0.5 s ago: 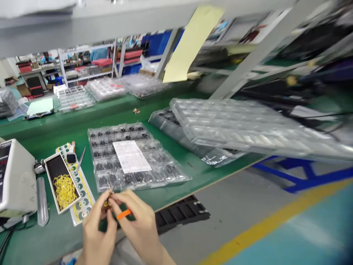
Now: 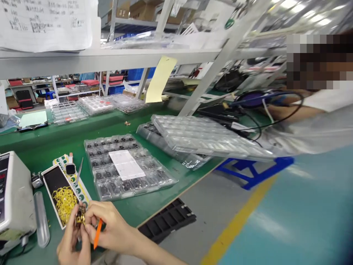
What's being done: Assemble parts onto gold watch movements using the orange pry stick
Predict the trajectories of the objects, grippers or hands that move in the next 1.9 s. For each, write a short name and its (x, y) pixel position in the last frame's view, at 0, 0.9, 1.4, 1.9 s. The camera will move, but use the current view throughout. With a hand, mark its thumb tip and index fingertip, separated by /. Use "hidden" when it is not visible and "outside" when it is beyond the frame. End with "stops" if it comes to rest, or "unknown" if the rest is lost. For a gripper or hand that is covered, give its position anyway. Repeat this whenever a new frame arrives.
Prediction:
orange pry stick: (98, 233) (93, 155) (120, 145) (118, 199)
gold watch movement: (81, 216) hidden hidden (96, 216)
right hand: (85, 223)/(89, 229) (95, 155)/(92, 152) (120, 147)/(121, 144) (111, 188)/(102, 184)

